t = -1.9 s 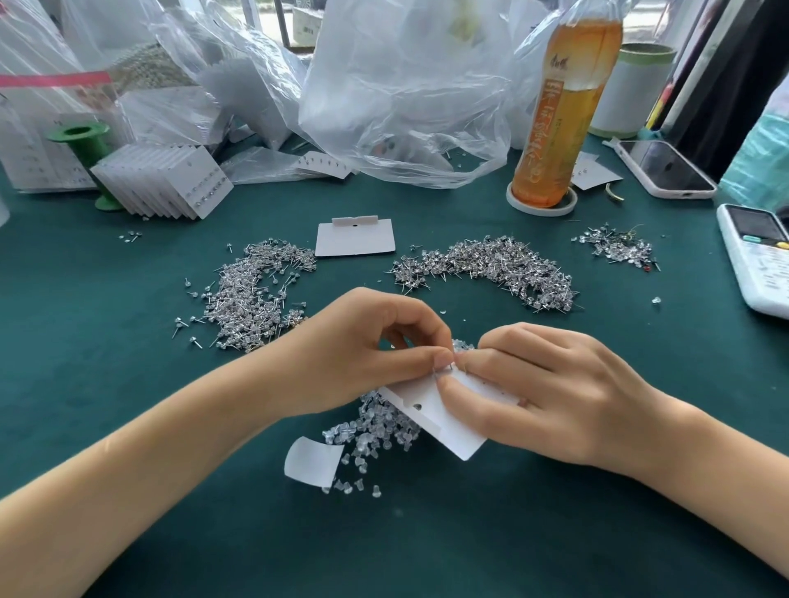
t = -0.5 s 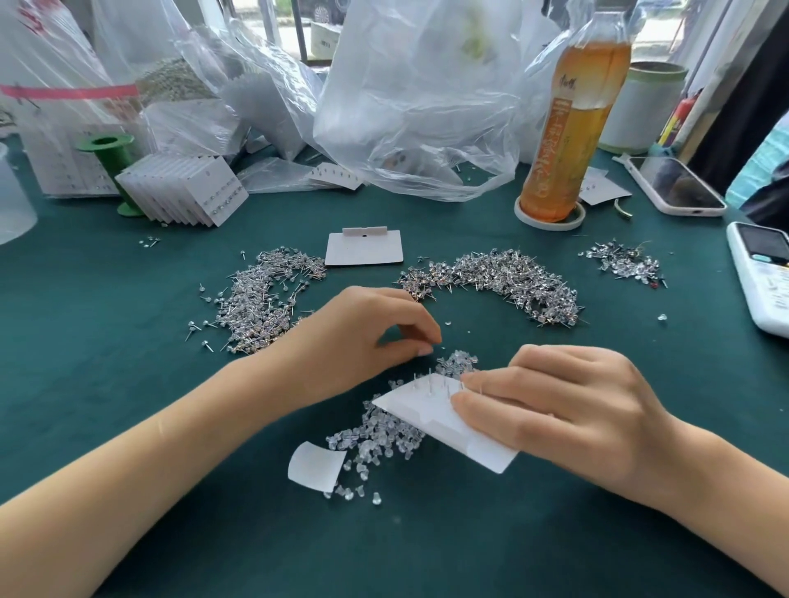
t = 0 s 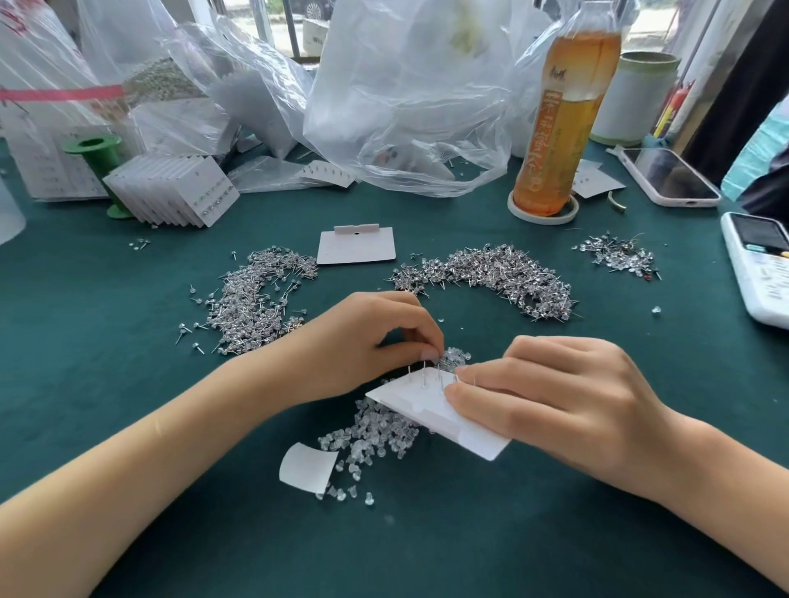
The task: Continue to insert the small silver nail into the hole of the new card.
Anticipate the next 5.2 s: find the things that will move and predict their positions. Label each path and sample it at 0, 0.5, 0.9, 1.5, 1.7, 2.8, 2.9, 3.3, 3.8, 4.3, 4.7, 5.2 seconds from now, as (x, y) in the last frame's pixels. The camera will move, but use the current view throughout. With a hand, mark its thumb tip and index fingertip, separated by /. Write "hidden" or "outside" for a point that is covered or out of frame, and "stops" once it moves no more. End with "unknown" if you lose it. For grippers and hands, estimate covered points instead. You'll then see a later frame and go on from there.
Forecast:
white earring display card: (438, 408) (438, 407) (431, 407) (424, 407) (424, 408) (414, 394) (412, 395) (414, 400) (418, 407) (422, 408) (426, 409) (430, 396)
left hand: (436, 353)/(444, 352) (425, 339)/(432, 336) (454, 353)/(461, 347) (449, 367)/(464, 350) (448, 369)/(465, 350) (439, 368)/(459, 355) (440, 369)/(458, 355) (441, 367)/(456, 342) (445, 373)/(459, 354) (447, 376)/(463, 359) (450, 382)/(459, 362) (447, 370)/(458, 352)
right hand: (477, 370)/(459, 380) (478, 365)/(465, 380) (473, 363)/(450, 379) (467, 358)/(440, 378) (464, 359)/(439, 379) (456, 373)/(430, 377) (460, 366)/(427, 377) (466, 359)/(431, 381) (473, 366)/(430, 379) (478, 365)/(433, 377) (475, 363)/(438, 377) (477, 356)/(435, 372)

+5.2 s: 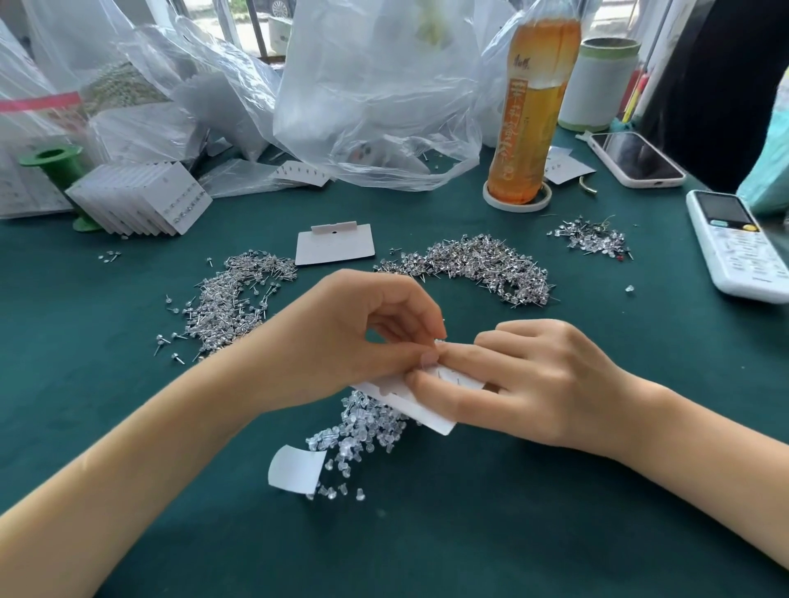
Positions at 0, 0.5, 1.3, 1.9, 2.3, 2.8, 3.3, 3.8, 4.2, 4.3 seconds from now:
white earring display card: (417, 391) (411, 376) (411, 290) (420, 316) (417, 315) (420, 318) (423, 320) (420, 315) stops
small silver stud: hidden hidden hidden (505, 291) (480, 283) (460, 313) (455, 319) stops
left hand: (431, 363)/(441, 345) (440, 337)/(447, 323) (430, 334)/(414, 238) (443, 356)/(429, 268) (439, 354)/(428, 263) (445, 357)/(431, 262) (448, 357)/(433, 257) (449, 350)/(429, 253) stops
right hand: (460, 347)/(420, 367) (457, 336)/(420, 348) (507, 259)/(509, 257) (506, 293)/(508, 294) (487, 275)/(493, 272) (467, 319)/(469, 313) (461, 327)/(464, 323) (457, 326)/(453, 316) (473, 315)/(450, 318) (475, 312)/(450, 314)

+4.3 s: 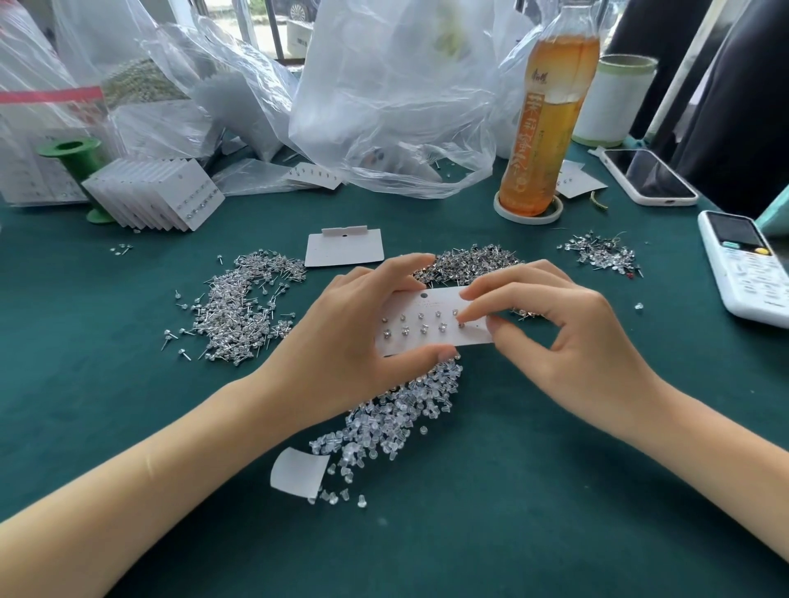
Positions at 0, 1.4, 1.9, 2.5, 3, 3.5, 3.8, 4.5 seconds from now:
white earring display card: (430, 321) (428, 315) (427, 318) (433, 326) (435, 329) (435, 322) (437, 324) (452, 290)
small silver stud: hidden (532, 264) (523, 265) (478, 315) (477, 330) (481, 327) hidden hidden
left hand: (459, 355)/(438, 258) (450, 355)/(430, 255) (453, 358)/(436, 259) (455, 368)/(444, 267) (461, 372)/(449, 266) (458, 364)/(447, 257) (457, 365)/(446, 259) (424, 284)/(411, 226)
right hand: (483, 322)/(459, 323) (531, 255)/(536, 262) (525, 269)/(521, 267) (475, 313)/(483, 321) (467, 326)/(473, 328) (490, 298)/(484, 290) (470, 316)/(460, 310) (483, 307)/(491, 284)

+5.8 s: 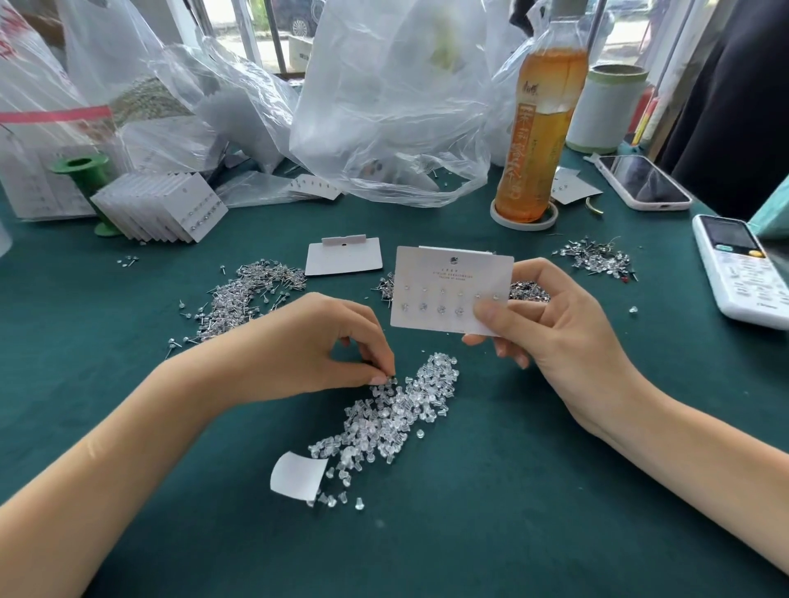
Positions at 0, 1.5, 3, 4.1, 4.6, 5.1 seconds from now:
white earring display card: (451, 291) (398, 415) (387, 411) (392, 420) (392, 407) (409, 352)
left hand: (392, 384)/(399, 379) (432, 386)/(434, 374) (421, 379)/(432, 363) (431, 399)/(445, 385) (434, 381)/(441, 365) (421, 303)/(428, 292)
right hand: (478, 307)/(486, 288) (452, 366)/(444, 389) (449, 371)/(435, 390) (450, 378)/(440, 398) (446, 374)/(439, 388) (458, 341)/(459, 346)

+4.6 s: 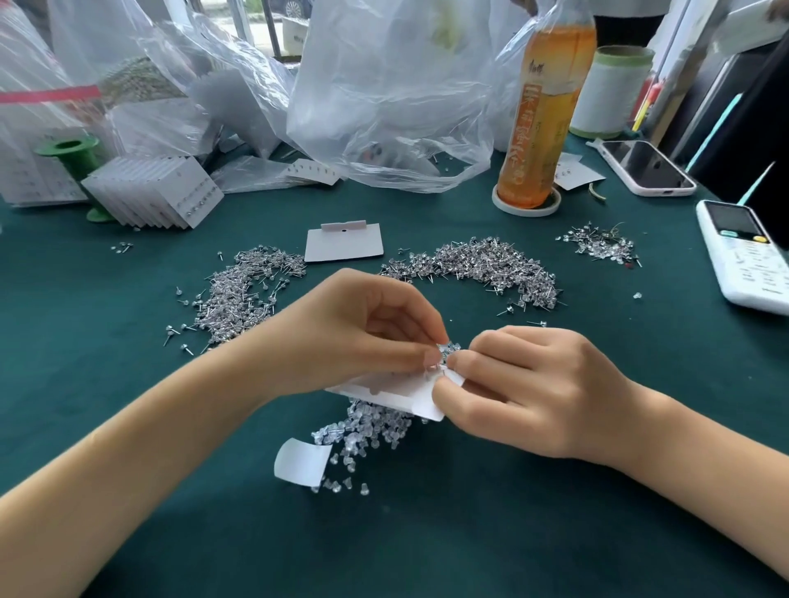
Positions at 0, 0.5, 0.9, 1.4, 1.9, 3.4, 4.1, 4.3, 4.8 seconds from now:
white earring display card: (394, 391) (413, 335) (481, 254) (462, 270) (416, 330) (382, 400) (374, 396) (373, 401) (374, 408)
left hand: (437, 365)/(444, 348) (425, 285)/(432, 275) (384, 351)/(395, 347) (388, 377)/(394, 373) (387, 301)/(390, 292) (443, 377)/(456, 361) (430, 370)/(437, 350) (429, 371)/(441, 351) (426, 377)/(445, 363)
right hand: (450, 357)/(443, 371) (463, 324)/(464, 328) (494, 276)/(531, 259) (484, 291)/(511, 269) (474, 323)/(477, 319) (448, 358)/(434, 375) (444, 357)/(416, 377) (448, 361)/(417, 382) (449, 366)/(416, 386)

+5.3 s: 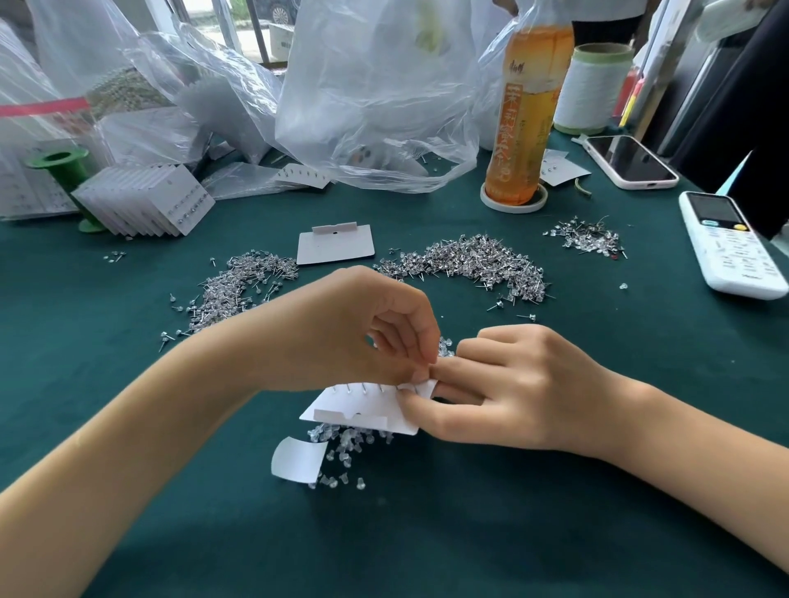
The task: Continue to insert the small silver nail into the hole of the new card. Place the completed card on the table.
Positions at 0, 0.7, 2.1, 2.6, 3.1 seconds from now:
white earring display card: (366, 406) (386, 318) (186, 190) stops
left hand: (424, 379)/(435, 364) (332, 331)/(362, 321) (179, 213)/(178, 228) stops
right hand: (438, 359)/(404, 381) (447, 317)/(431, 298) (200, 209)/(195, 191) (202, 208)/(201, 193) (194, 206)/(201, 188)

